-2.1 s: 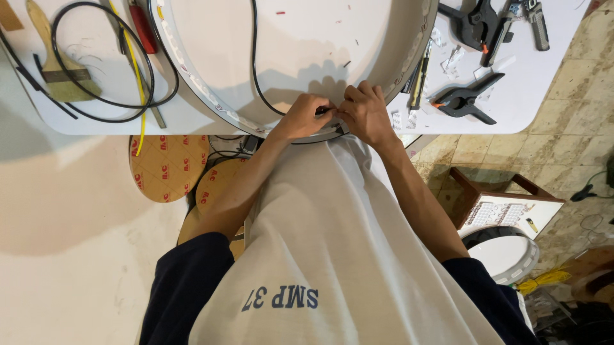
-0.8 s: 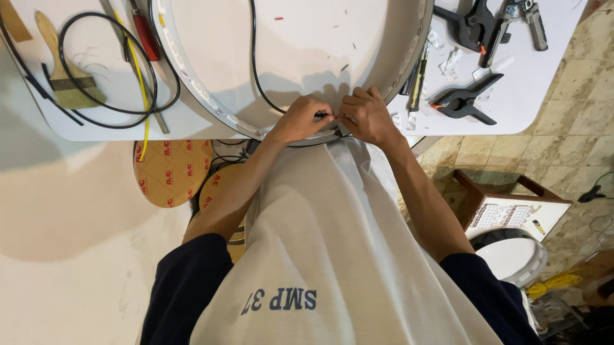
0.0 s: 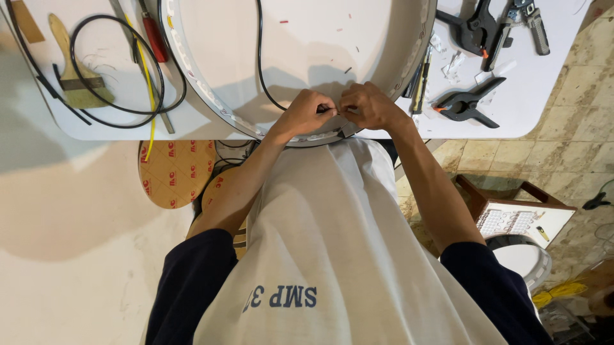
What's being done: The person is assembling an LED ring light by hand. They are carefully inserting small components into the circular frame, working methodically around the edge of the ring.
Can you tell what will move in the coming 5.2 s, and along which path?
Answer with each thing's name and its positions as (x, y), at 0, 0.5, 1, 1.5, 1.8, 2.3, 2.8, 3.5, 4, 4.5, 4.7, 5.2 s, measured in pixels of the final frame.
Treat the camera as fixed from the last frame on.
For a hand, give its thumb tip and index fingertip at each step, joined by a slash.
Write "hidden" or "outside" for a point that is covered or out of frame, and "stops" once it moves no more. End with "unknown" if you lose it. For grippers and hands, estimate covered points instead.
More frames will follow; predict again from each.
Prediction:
left hand: (338, 113)/(336, 111) (337, 113)/(335, 113) (336, 109)/(336, 110) (332, 115)/(335, 114) (335, 111)/(335, 112) (334, 114)/(334, 112) (336, 109)/(334, 108) (345, 120)/(328, 122) (342, 123)/(327, 123) (336, 117)/(333, 118) (335, 116)/(331, 119) (338, 112)/(332, 111)
right hand: (345, 113)/(344, 117) (353, 106)/(351, 107) (340, 112)/(335, 115) (351, 103)/(348, 104) (341, 114)/(338, 114) (342, 116)/(343, 117) (347, 115)/(347, 113) (343, 115)/(343, 114) stops

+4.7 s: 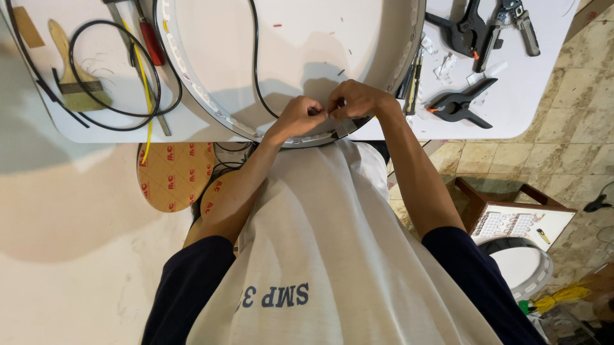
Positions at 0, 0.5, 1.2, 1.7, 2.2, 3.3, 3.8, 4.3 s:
left hand: (329, 116)/(325, 118) (331, 112)/(326, 111) (332, 116)/(328, 115) (345, 115)/(335, 114) (342, 119)/(332, 115) (335, 118)/(331, 111) stops

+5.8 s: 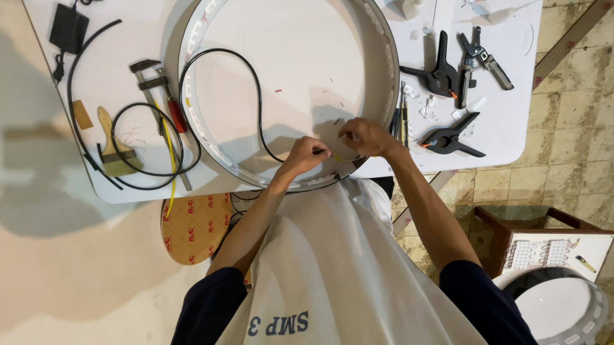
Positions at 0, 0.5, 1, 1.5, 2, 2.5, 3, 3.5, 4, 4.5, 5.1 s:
right hand: (344, 139)/(341, 138) (335, 154)/(334, 154) (336, 159)/(338, 157) (336, 156)/(339, 155) (333, 159)/(332, 160) (334, 163)/(334, 159) (337, 157)/(337, 155) (339, 161)/(338, 158) (335, 161)/(344, 163) (339, 162)/(341, 165) (338, 160)/(339, 163)

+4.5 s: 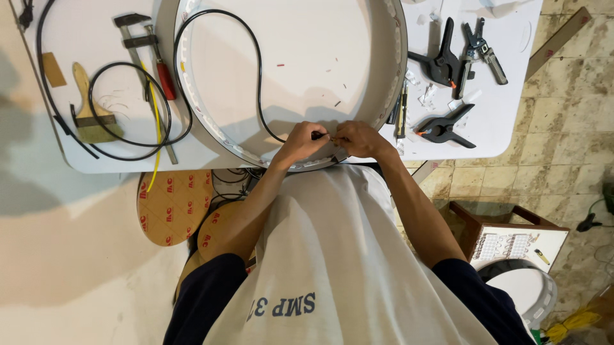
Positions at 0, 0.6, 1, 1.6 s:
left hand: (331, 135)/(329, 135) (330, 137)/(328, 137) (329, 135)/(327, 135) (317, 139)/(316, 140)
right hand: (338, 143)/(339, 147) (337, 141)/(338, 145) (336, 146)/(343, 146) (419, 132)/(413, 128)

